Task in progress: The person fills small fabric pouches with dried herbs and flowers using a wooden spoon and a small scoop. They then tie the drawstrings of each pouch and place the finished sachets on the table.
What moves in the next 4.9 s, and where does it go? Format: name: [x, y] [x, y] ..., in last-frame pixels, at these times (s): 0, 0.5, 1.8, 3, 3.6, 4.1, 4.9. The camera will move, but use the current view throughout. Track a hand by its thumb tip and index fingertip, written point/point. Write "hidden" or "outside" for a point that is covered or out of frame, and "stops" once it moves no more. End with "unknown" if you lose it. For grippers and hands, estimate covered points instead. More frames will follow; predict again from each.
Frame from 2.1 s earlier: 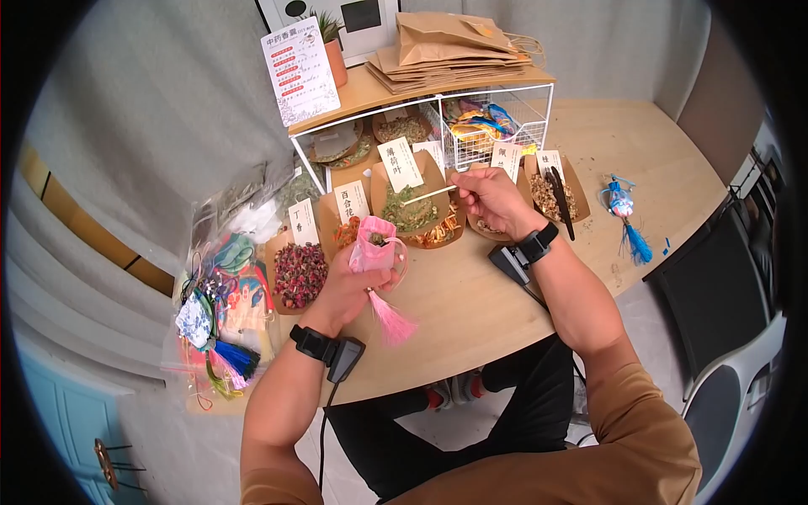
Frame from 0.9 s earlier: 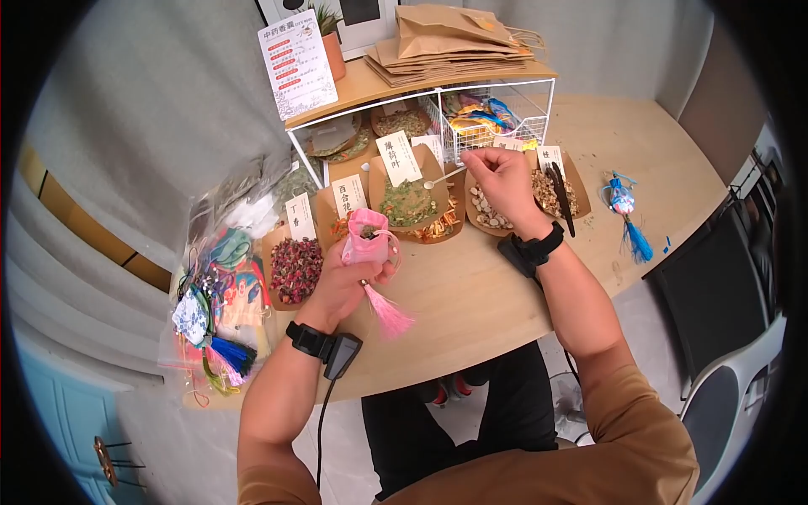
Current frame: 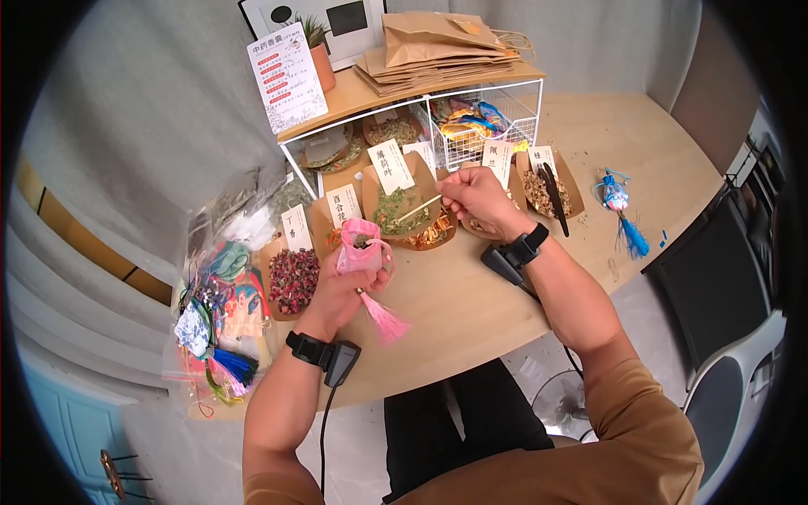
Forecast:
small pale long-handled spoon: [418, 208] [416, 206] [416, 190] [415, 201] [405, 201] [398, 198] [414, 201]
right hand: [440, 186]/[443, 195] [441, 185]/[444, 192] [445, 173]/[440, 177] [445, 186]/[443, 192] [442, 181]/[438, 185] [442, 181]/[432, 180] [442, 187]/[440, 194]

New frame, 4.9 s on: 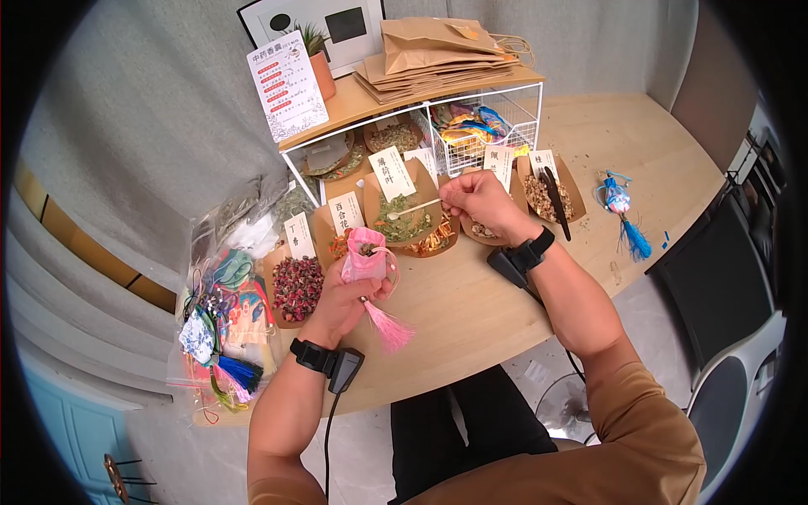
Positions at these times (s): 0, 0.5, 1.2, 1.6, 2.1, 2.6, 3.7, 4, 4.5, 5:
small pale long-handled spoon: [415, 208] [417, 216] [417, 203] [410, 199] [400, 197] [427, 203] [418, 214] [419, 204] [419, 211] [419, 214]
right hand: [443, 194]/[441, 201] [442, 200]/[442, 204] [448, 189]/[446, 192] [447, 183]/[444, 188] [444, 183]/[435, 185] [452, 183]/[452, 189] [443, 194]/[445, 201] [447, 186]/[450, 193] [445, 193]/[445, 200] [444, 196]/[445, 202]

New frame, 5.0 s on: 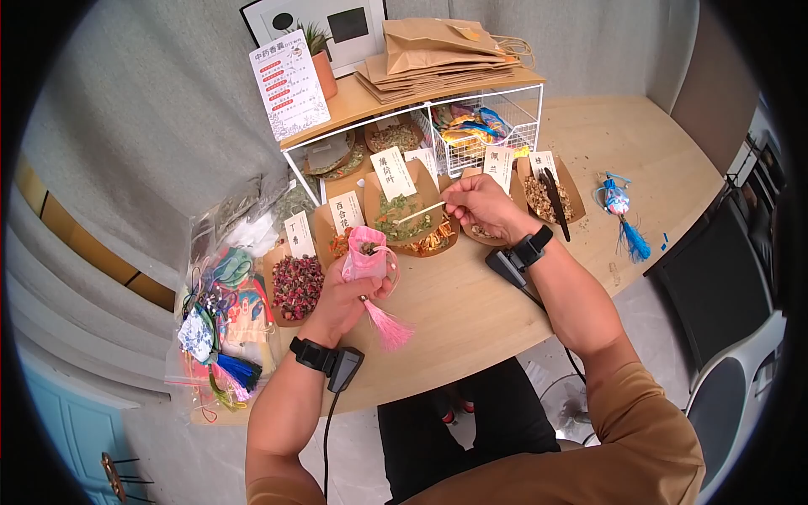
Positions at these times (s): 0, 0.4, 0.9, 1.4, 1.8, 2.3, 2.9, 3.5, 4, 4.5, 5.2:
small pale long-handled spoon: [419, 213] [417, 205] [408, 205] [422, 193] [421, 195] [424, 214] [419, 213] [420, 199] [406, 216] [420, 195] [423, 216]
right hand: [444, 196]/[445, 201] [448, 191]/[447, 194] [446, 186]/[441, 189] [449, 177]/[447, 184] [448, 184]/[445, 190] [446, 196]/[444, 202] [444, 196]/[443, 198] [452, 184]/[446, 187] [441, 195]/[429, 194] [449, 178]/[446, 183] [444, 200]/[442, 204]

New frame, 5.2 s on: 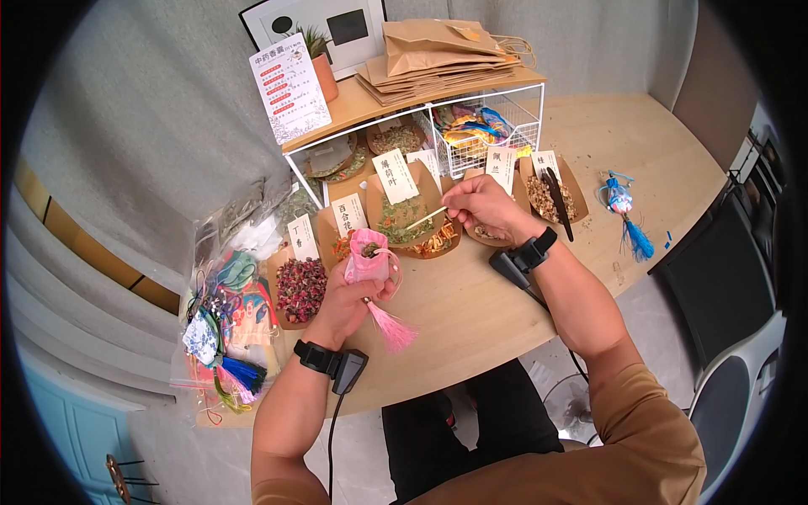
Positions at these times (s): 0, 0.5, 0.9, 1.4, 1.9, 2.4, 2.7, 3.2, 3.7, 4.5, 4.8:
small pale long-handled spoon: [425, 218] [424, 212] [423, 200] [405, 221] [415, 193] [414, 205] [415, 209] [419, 215] [423, 217] [422, 205] [413, 200]
right hand: [446, 202]/[445, 205] [448, 196]/[445, 198] [455, 185]/[447, 187] [442, 198]/[430, 199] [451, 179]/[442, 181] [445, 192]/[440, 196] [443, 197]/[440, 203] [445, 198]/[446, 207] [447, 201]/[448, 205] [451, 190]/[450, 194] [452, 183]/[444, 187]

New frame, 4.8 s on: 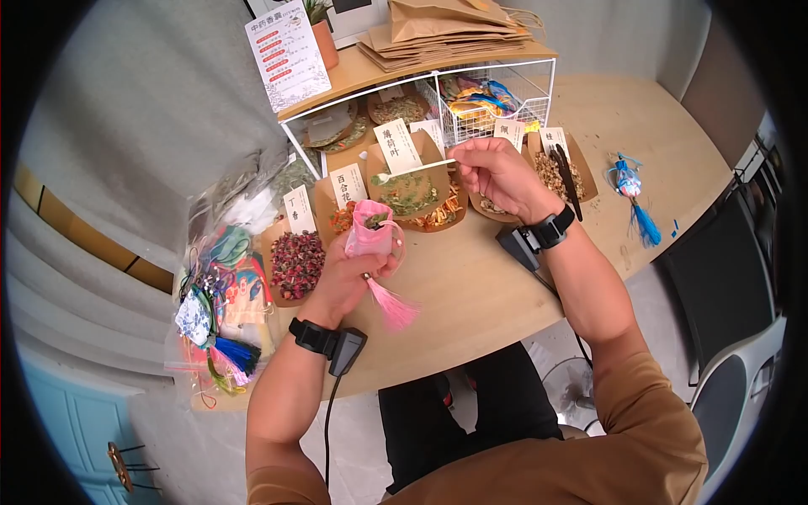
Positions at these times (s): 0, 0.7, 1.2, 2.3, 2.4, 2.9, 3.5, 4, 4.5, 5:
small pale long-handled spoon: [417, 169] [428, 170] [427, 190] [426, 169] [424, 170] [414, 180] [446, 176] [433, 186] [433, 184] [434, 175]
right hand: [459, 153]/[450, 156] [457, 156]/[453, 160] [453, 170]/[455, 178] [462, 154]/[456, 156] [462, 154]/[454, 156] [456, 154]/[446, 154] [468, 149]/[464, 151] [455, 162]/[454, 168] [457, 163]/[453, 166] [461, 154]/[465, 159]

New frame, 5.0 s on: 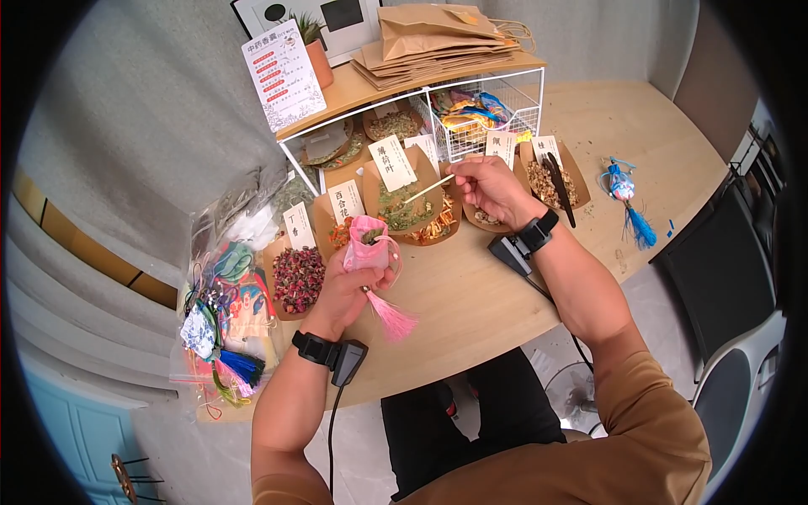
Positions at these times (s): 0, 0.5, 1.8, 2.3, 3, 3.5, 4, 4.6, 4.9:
small pale long-handled spoon: [428, 189] [415, 193] [422, 204] [423, 200] [421, 184] [403, 196] [417, 194] [422, 204] [421, 201]
right hand: [453, 168]/[457, 173] [449, 168]/[440, 168] [445, 185]/[444, 188] [449, 181]/[445, 183] [455, 165]/[448, 168] [447, 170]/[436, 171] [445, 176]/[441, 181] stops

